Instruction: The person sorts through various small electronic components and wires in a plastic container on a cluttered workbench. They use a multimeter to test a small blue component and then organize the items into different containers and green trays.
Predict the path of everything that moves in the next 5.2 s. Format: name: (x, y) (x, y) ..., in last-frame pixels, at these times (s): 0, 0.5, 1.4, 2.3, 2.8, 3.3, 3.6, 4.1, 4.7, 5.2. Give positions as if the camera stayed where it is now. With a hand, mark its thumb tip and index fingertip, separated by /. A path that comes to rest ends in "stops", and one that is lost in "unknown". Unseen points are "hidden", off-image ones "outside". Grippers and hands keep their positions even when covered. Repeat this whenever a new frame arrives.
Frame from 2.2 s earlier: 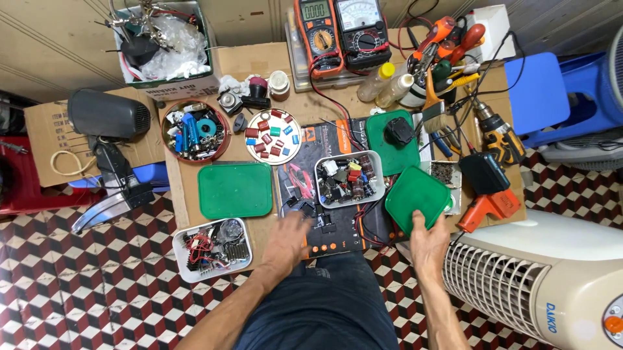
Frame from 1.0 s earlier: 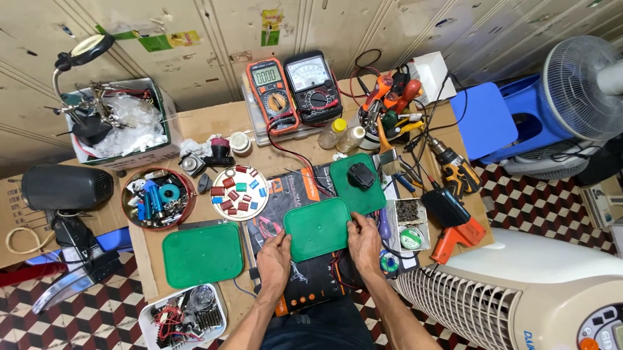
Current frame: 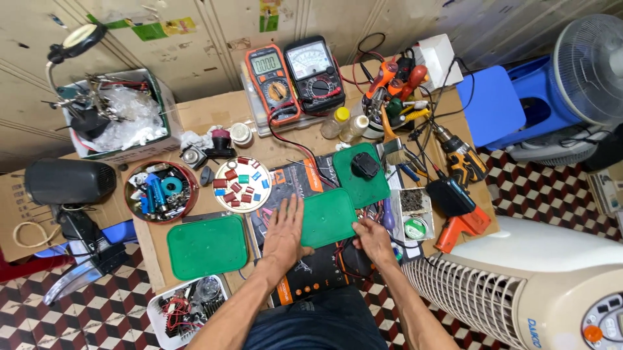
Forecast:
green plastic lid: (323, 219) (324, 216) (244, 114) (249, 98) (320, 176) stops
green plastic lid: (207, 246) (207, 246) (207, 246) (207, 246) (218, 243) (216, 246) (215, 243) (122, 252) (145, 166) (147, 183)
left hand: (312, 253)/(300, 197) (316, 250)/(291, 195) (183, 140)/(193, 126) (150, 254)/(144, 253) (194, 252)/(185, 247) (241, 273)/(187, 234) (240, 265)/(187, 239) (135, 278)/(141, 278) (103, 197)/(96, 183) (103, 222)/(96, 202)
right hand: (354, 223)/(355, 222) (353, 223)/(352, 219) (259, 133)/(265, 119) (253, 123)/(266, 103) (339, 202)/(340, 196) (231, 227)/(242, 211) (224, 232)/(233, 226) (245, 243)/(240, 234) (315, 254)/(314, 250) (298, 261)/(296, 256)

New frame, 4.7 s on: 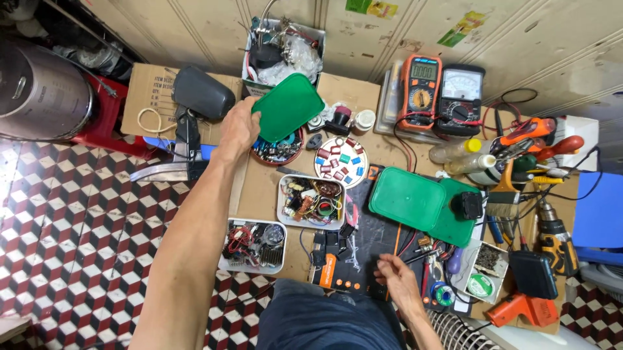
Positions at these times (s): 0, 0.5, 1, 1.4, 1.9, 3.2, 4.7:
green plastic lid: (287, 107) (276, 123) (284, 129) stops
white tub of coils and wires: (311, 202) (311, 202) (311, 202) (311, 200) (316, 201) (387, 257) (404, 262)
left hand: (258, 113)/(260, 99) (250, 131)/(253, 113) (247, 150)/(237, 133) (318, 218)/(299, 189) (281, 198)/(281, 184) (366, 249)/(366, 245) (376, 258)/(374, 251)
right hand: (382, 262)/(379, 258) (364, 258)/(361, 253) (365, 273)/(363, 267) (355, 262)/(353, 258) (347, 221)/(344, 223) (404, 289)/(402, 282) (404, 291)/(409, 285)

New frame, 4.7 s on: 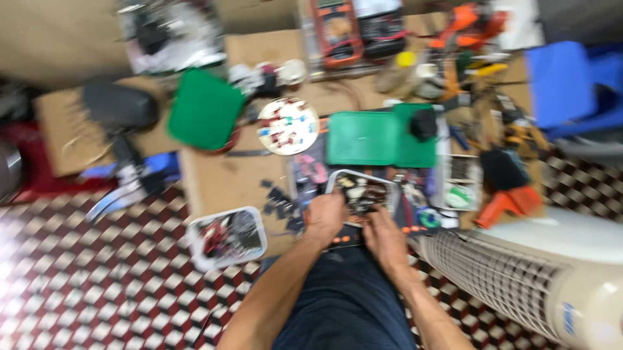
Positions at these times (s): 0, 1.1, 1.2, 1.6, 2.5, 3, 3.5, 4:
white tub of coils and wires: (361, 197) (348, 209) stops
small black block component: hidden (311, 235) (316, 243) (324, 255) (287, 232) (283, 239) stops
left hand: (336, 204)/(332, 199) (317, 242)/(311, 234) (322, 249)/(315, 240) (330, 259)/(322, 248) (303, 245)/(298, 239) (333, 238)/(329, 232) (341, 213)/(327, 202) (341, 216)/(328, 211)
right hand: (365, 224)/(367, 217) (380, 207)/(373, 199) (382, 207)/(376, 198) (391, 205)/(384, 196) (356, 207)/(352, 193) (370, 198)/(365, 183) (371, 203)/(365, 194) (370, 202)/(365, 192)

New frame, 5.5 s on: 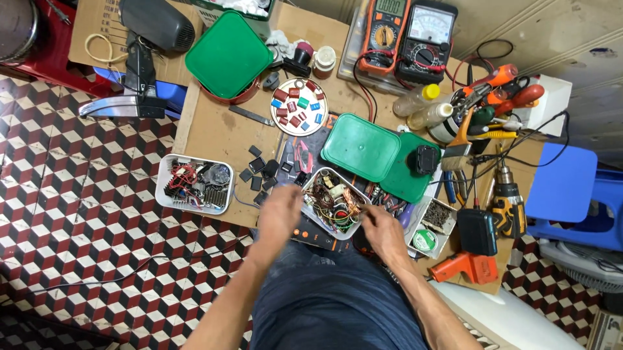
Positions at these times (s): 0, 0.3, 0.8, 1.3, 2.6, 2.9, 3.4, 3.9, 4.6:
small black component with wires: hidden hidden hidden hidden (342, 217) (352, 212) (308, 180) outside hidden
left hand: (299, 200)/(297, 192) (330, 224)/(328, 216) (318, 215)/(328, 200) (330, 221)/(328, 216) (342, 224)/(334, 218) (344, 224)/(343, 214) (312, 176)/(313, 174) (261, 2)/outside (267, 24)/outside
right hand: (364, 216)/(362, 208) (357, 219)/(354, 211) (348, 217)/(355, 215) (361, 203)/(360, 213) (369, 205)/(364, 218) (374, 211)/(371, 209) (361, 207)/(355, 202) (330, 205)/(327, 203) (339, 222)/(344, 224)

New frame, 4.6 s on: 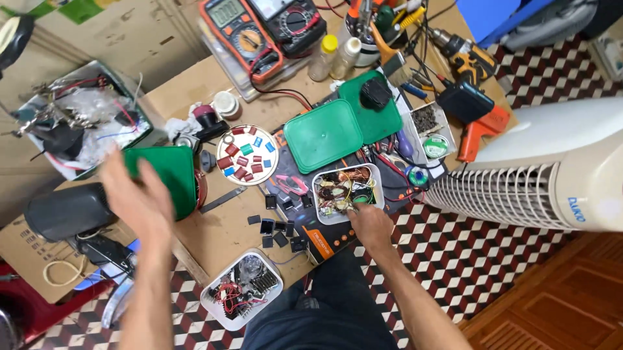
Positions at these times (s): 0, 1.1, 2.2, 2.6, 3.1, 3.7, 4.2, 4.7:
copper wire coil: (354, 175) (354, 175) (354, 175) (354, 175) (346, 187) (361, 199) hidden hidden
left hand: (151, 163)/(128, 148) (348, 206)/(344, 185) (309, 207)/(309, 201) (332, 203)/(326, 201) (335, 210)/(336, 193) (338, 199)/(331, 173) (337, 208)/(332, 186) (335, 209)/(333, 192)
right hand: (350, 210)/(354, 206) (364, 195)/(362, 205) (356, 206)/(343, 203) (366, 197)/(366, 178) (359, 194)/(357, 177) (371, 209)/(368, 194) (350, 217)/(358, 193) (346, 220)/(357, 189)

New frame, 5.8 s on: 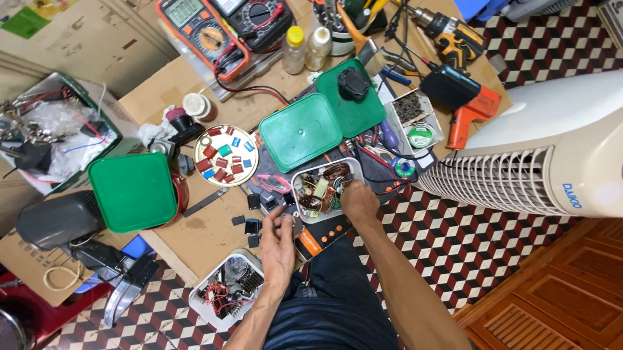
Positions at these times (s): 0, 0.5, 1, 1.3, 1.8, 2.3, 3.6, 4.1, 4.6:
left hand: (291, 220)/(285, 209) (295, 228)/(290, 215) (322, 232)/(293, 207) (323, 231)/(300, 201) (301, 225)/(294, 211) (271, 248)/(266, 236) (293, 224)/(292, 222) (261, 313)/(248, 310) (233, 316)/(231, 309)
right hand: (348, 188)/(352, 192) (340, 185)/(348, 185) (337, 187)/(350, 184) (346, 190)/(351, 190) (318, 229)/(314, 217) (310, 202)/(304, 192) (309, 228)/(290, 222) (287, 247)/(277, 241) (298, 234)/(283, 224)

